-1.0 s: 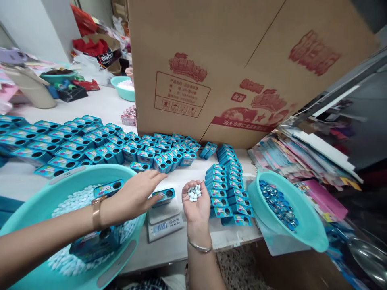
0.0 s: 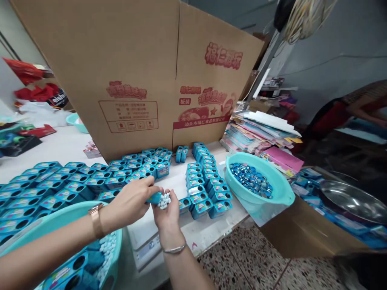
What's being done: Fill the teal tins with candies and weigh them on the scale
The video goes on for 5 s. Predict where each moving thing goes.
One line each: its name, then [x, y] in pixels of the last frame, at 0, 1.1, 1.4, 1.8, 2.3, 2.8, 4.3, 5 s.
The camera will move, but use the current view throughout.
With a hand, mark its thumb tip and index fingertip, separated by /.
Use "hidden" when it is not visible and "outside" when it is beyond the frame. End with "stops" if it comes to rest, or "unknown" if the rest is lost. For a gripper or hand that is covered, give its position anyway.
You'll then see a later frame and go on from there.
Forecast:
handful of white candies: [164, 201] [176, 204] [177, 206] [171, 199] [160, 197] [156, 200] [189, 199] [201, 211]
teal candy tin: [154, 198] [136, 217] [128, 221] [128, 221] [136, 214] [143, 209] [134, 217] [142, 215]
left hand: [145, 200]/[161, 194] [137, 226]/[135, 194] [109, 228]/[106, 195] [120, 233]/[121, 202] [141, 217]/[143, 195] [149, 214]/[152, 200] [134, 201]/[136, 190] [141, 222]/[153, 206]
right hand: [170, 190]/[168, 192] [178, 191]/[179, 194] [179, 191]/[180, 195] [174, 185]/[173, 189] [165, 183]/[164, 187] [162, 184]/[159, 189] [192, 185]/[193, 190] [204, 198]/[206, 203]

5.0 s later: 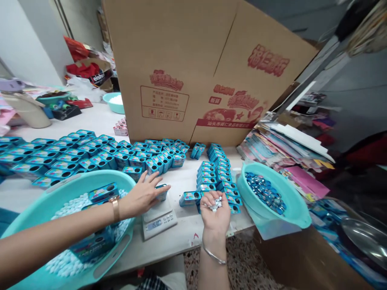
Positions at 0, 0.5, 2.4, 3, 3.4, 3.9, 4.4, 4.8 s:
handful of white candies: [216, 204] [205, 201] [256, 227] [252, 229] [236, 234] [230, 227] [205, 201] [184, 188]
teal candy tin: [160, 193] [159, 194] [188, 189] stops
teal candy tin: [195, 151] [195, 151] [196, 151] [196, 152] [161, 203] [153, 195] stops
teal candy tin: [201, 151] [201, 151] [202, 150] [199, 143] [163, 194] [135, 181] [90, 196] [59, 207]
left hand: [159, 198]/[171, 187] [166, 191]/[170, 180] [209, 147]/[200, 140] [199, 147]/[199, 136] [159, 203]/[166, 188] [133, 190]/[137, 169] unknown
right hand: [221, 193]/[222, 198] [212, 189]/[212, 193] [263, 223]/[266, 224] [257, 221]/[262, 224] [243, 224]/[245, 227] [236, 216]/[239, 219] [206, 190]/[209, 193] [190, 176]/[188, 179]

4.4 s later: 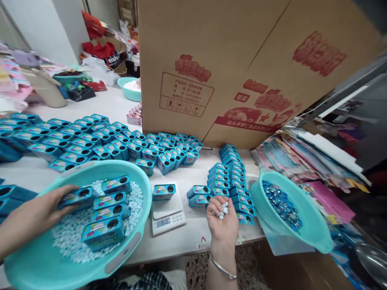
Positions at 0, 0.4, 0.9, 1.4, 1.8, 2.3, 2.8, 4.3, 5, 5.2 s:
handful of white candies: [223, 210] [200, 191] [188, 183] [186, 187] [188, 186] [216, 199] [211, 200] [195, 194] [211, 200] [213, 201]
teal candy tin: [100, 195] [73, 196] stops
right hand: [226, 198]/[228, 202] [208, 180]/[206, 183] [196, 172]/[194, 175] [193, 176]/[192, 179] [197, 178]/[197, 181] [221, 188]/[223, 191] [218, 189]/[219, 193] [200, 185]/[201, 186] [218, 193]/[218, 193] [220, 194]/[220, 195]

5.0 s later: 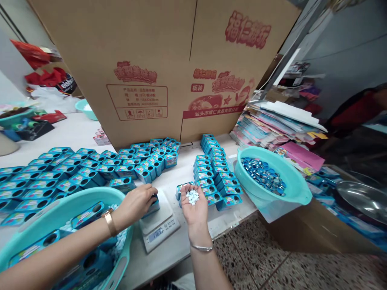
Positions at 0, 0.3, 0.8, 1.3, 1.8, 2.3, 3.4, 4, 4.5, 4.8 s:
handful of white candies: [192, 197] [195, 197] [198, 198] [233, 203] [246, 205] [236, 212] [180, 195] [166, 187] [161, 191] [161, 192]
teal candy tin: [152, 205] [152, 205] [152, 204] [183, 152] [173, 147] stops
teal candy tin: [171, 160] [171, 160] [171, 160] [171, 160] [171, 160] [174, 159] [144, 209] [148, 204] [149, 202] [150, 199]
left hand: [155, 197]/[157, 197] [153, 201]/[161, 192] [157, 196]/[164, 184] [186, 151]/[188, 140] [198, 140]/[195, 138] [177, 159]/[177, 155] [140, 216]/[131, 185] [152, 211]/[153, 193] [154, 206]/[155, 196] [153, 205]/[155, 195]
right hand: [198, 187]/[197, 188] [200, 188]/[199, 189] [203, 188]/[202, 190] [238, 193]/[238, 195] [249, 197]/[251, 198] [241, 201]/[242, 201] [183, 181]/[182, 185] [170, 174]/[167, 177] [167, 177]/[163, 182] [166, 178]/[162, 183]

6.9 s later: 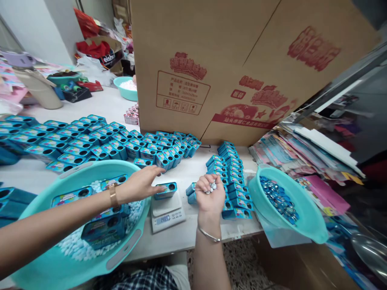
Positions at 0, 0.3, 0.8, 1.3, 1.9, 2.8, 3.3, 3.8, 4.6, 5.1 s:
handful of white candies: [212, 188] [222, 198] [204, 192] [188, 182] [190, 181] [192, 183] [206, 186] [196, 185] [188, 185] [193, 185]
left hand: [165, 189]/[166, 173] [162, 187]/[164, 178] [163, 186]/[160, 190] [171, 183]/[173, 184] [185, 186]/[186, 186] [173, 183]/[175, 186] [171, 172]/[173, 175] [173, 183]/[175, 179] [183, 182]/[187, 180] [174, 183]/[176, 184]
right hand: [215, 175]/[216, 180] [225, 184]/[228, 189] [212, 180]/[210, 183] [196, 170]/[191, 174] [198, 171]/[193, 174] [201, 175]/[198, 178] [213, 179]/[212, 182] [204, 177]/[202, 179] [196, 174]/[193, 177] [200, 176]/[198, 178]

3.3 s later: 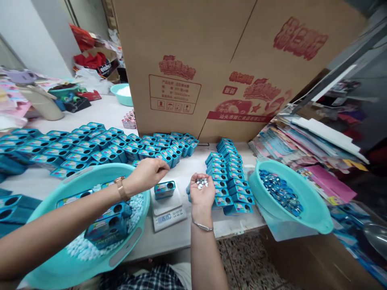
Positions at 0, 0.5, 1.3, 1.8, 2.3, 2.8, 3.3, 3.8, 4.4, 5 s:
handful of white candies: [202, 183] [192, 182] [184, 182] [189, 183] [199, 184] [217, 191] [244, 202] [246, 205] stops
teal candy tin: [164, 189] [164, 189] [164, 189] [164, 189] [164, 189] [168, 187] [196, 164] [199, 174] stops
left hand: [166, 171]/[168, 173] [168, 181]/[171, 177] [179, 180]/[184, 178] [171, 182]/[172, 182] [164, 177]/[165, 180] [166, 193]/[171, 181] [197, 164]/[199, 160] [180, 171]/[181, 167] [197, 166]/[198, 169] [161, 159]/[173, 155]
right hand: [209, 175]/[208, 178] [199, 173]/[197, 176] [191, 172]/[188, 174] [196, 173]/[194, 175] [206, 177]/[205, 178] [224, 182]/[223, 183] [250, 194]/[252, 196] [251, 197]/[252, 199] stops

